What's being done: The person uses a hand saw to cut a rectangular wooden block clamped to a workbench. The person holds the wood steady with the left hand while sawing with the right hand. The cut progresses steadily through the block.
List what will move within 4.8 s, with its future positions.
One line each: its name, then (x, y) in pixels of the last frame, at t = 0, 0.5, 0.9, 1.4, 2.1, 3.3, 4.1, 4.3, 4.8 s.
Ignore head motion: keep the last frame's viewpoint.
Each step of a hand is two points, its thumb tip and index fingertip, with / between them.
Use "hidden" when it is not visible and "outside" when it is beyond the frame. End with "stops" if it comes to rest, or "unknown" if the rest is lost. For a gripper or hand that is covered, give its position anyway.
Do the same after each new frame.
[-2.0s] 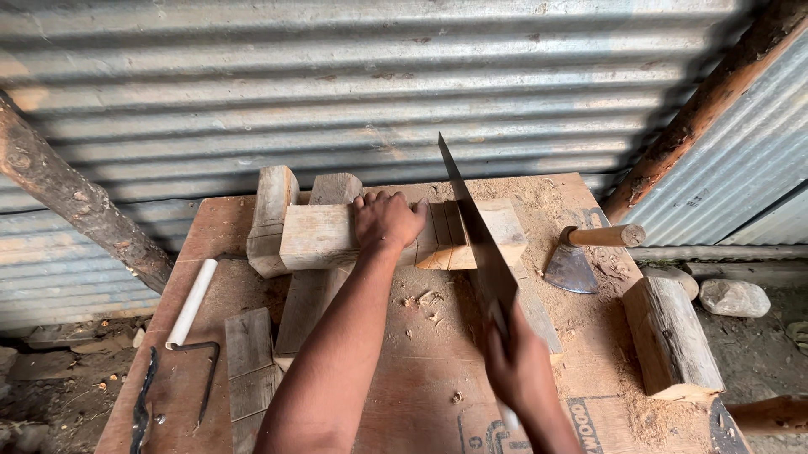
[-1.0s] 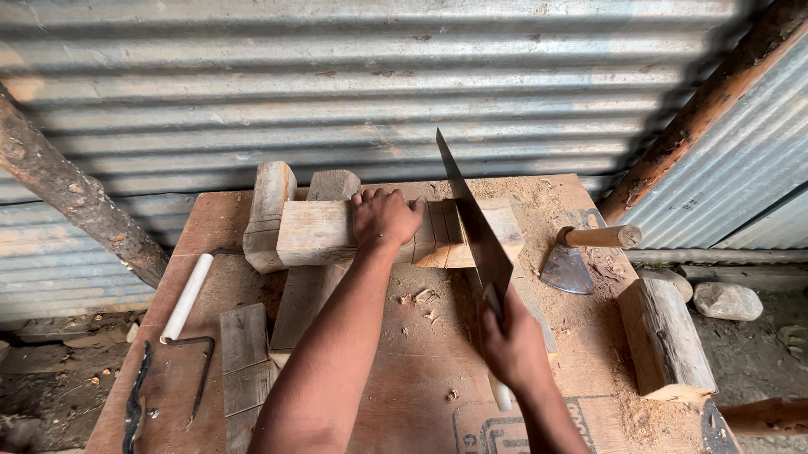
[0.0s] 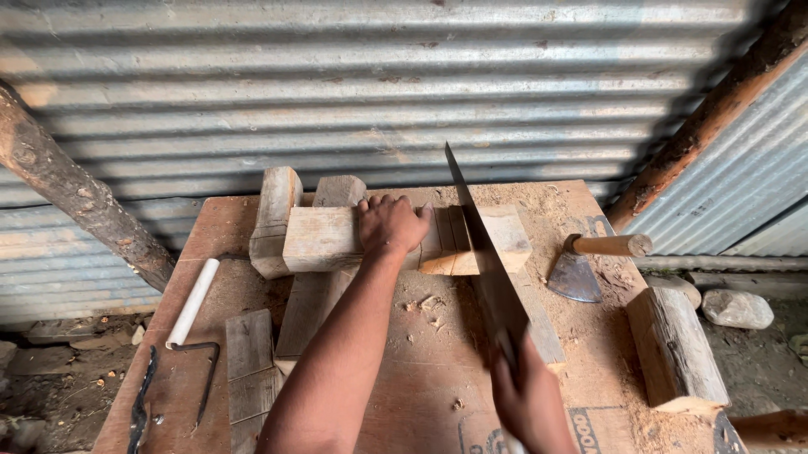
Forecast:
hand saw with white handle: (497, 285) (500, 298) (495, 298) (492, 285) (502, 305) (500, 302) (489, 261) (494, 274) (490, 260)
right hand: (497, 350)/(499, 336) (498, 363)/(496, 357) (493, 372)/(503, 346) (494, 362)/(496, 337) (499, 381)/(500, 357) (499, 376)/(498, 375) (488, 329)/(492, 296) (491, 340)/(495, 323) (487, 323)/(487, 312)

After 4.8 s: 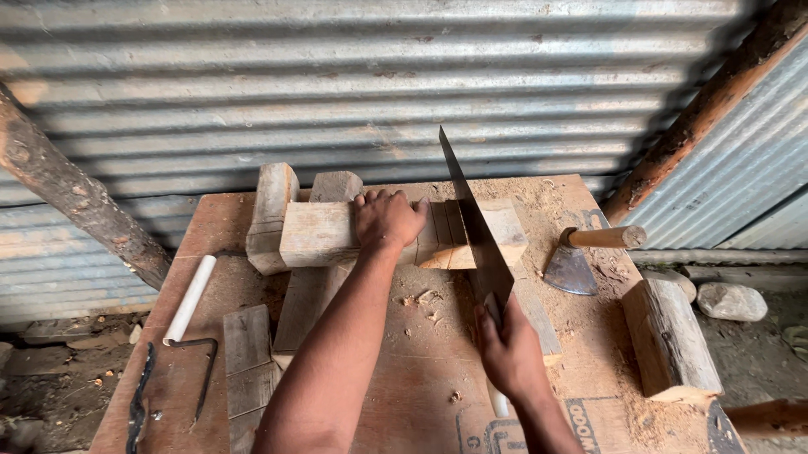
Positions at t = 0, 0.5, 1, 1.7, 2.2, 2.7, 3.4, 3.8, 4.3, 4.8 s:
hand saw with white handle: (486, 253) (488, 261) (494, 278) (484, 250) (491, 269) (495, 294) (494, 266) (497, 293) (492, 285) (490, 261)
right hand: (484, 315)/(483, 305) (488, 331)/(493, 306) (493, 346)/(491, 346) (487, 312)/(489, 287) (492, 342)/(494, 326) (492, 362)/(485, 378) (496, 335)/(496, 320) (496, 365)/(496, 371) (488, 357)/(487, 339) (489, 324)/(490, 316)

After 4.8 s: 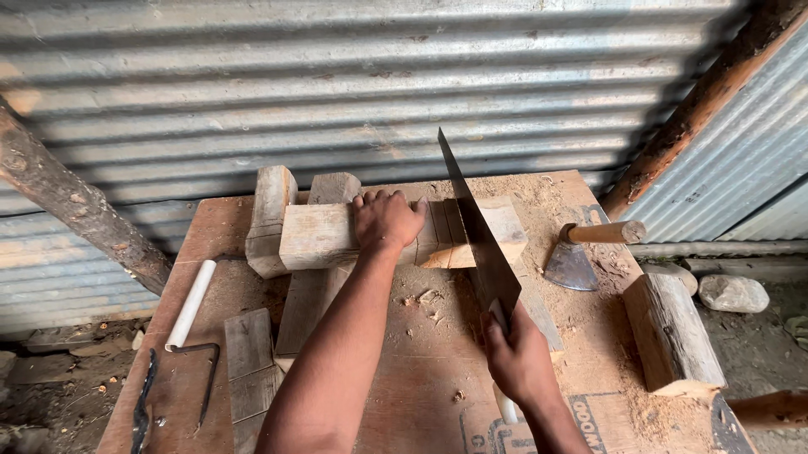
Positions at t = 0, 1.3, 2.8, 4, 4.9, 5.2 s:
hand saw with white handle: (490, 259) (490, 255) (498, 294) (492, 276) (496, 278) (491, 264)
right hand: (491, 321)/(491, 314) (498, 325)/(493, 311) (496, 369)/(498, 356) (495, 351)/(494, 337) (500, 351)/(499, 340) (499, 336)/(501, 306)

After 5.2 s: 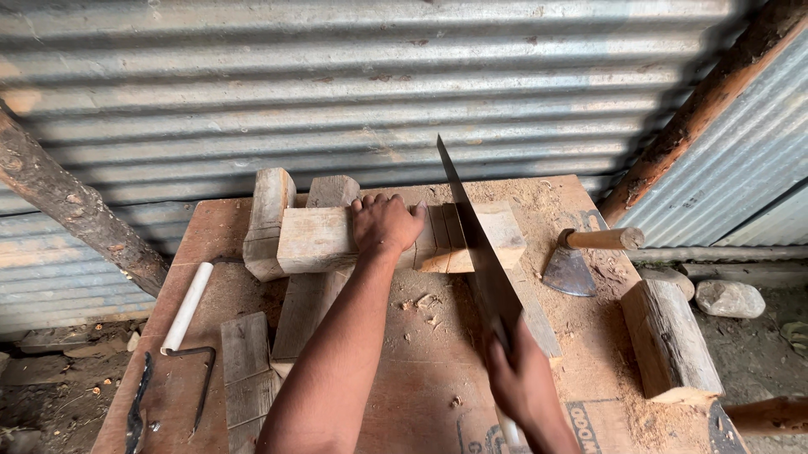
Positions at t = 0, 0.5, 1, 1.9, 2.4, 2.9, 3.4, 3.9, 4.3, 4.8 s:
hand saw with white handle: (489, 270) (485, 257) (483, 258) (493, 283) (486, 262) (483, 251) (487, 260) (502, 292) (498, 285) (490, 266)
right hand: (496, 342)/(498, 312) (491, 328)/(490, 309) (485, 322)/(488, 297) (493, 357)/(491, 348) (487, 332)/(491, 323) (482, 314)/(483, 293) (488, 318)/(491, 305) (503, 363)/(498, 351) (500, 357)/(503, 333) (490, 331)/(491, 318)

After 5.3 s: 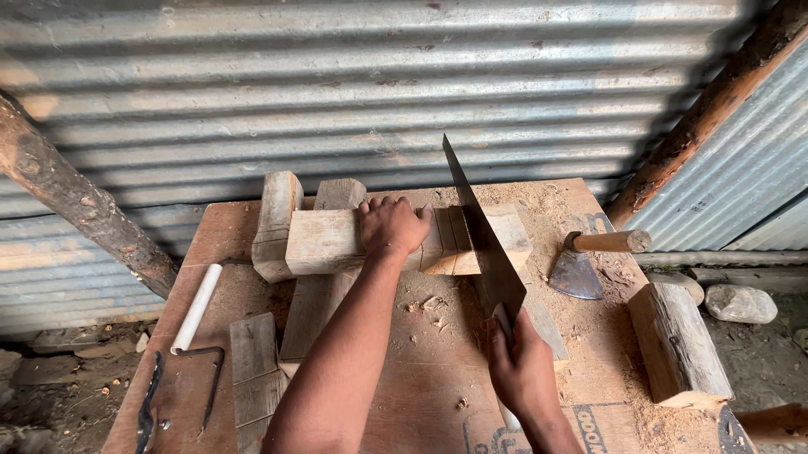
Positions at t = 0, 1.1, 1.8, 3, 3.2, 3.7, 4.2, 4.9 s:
hand saw with white handle: (494, 265) (494, 263) (497, 264) (504, 289) (496, 251) (493, 262) (496, 266) (492, 257)
right hand: (493, 326)/(496, 324) (491, 325)/(485, 333) (497, 326)/(498, 319) (508, 344)/(509, 329) (495, 310)/(497, 294) (492, 327)/(494, 310) (494, 328)/(496, 304) (488, 316)/(488, 300)

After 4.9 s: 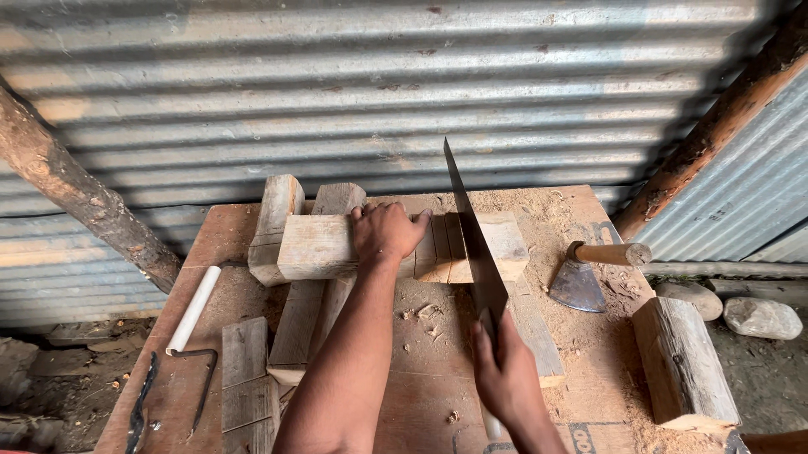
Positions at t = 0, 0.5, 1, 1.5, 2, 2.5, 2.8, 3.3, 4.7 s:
hand saw with white handle: (485, 267) (485, 266) (493, 280) (490, 286) (483, 274) (485, 272) (494, 301) (495, 305) (479, 263)
right hand: (478, 329)/(480, 312) (479, 325)/(483, 328) (489, 344)/(489, 330) (480, 350)/(483, 350) (477, 341)/(480, 325) (481, 343)/(480, 328) (484, 374)/(492, 358) (482, 375)/(491, 358) (466, 324)/(471, 319)

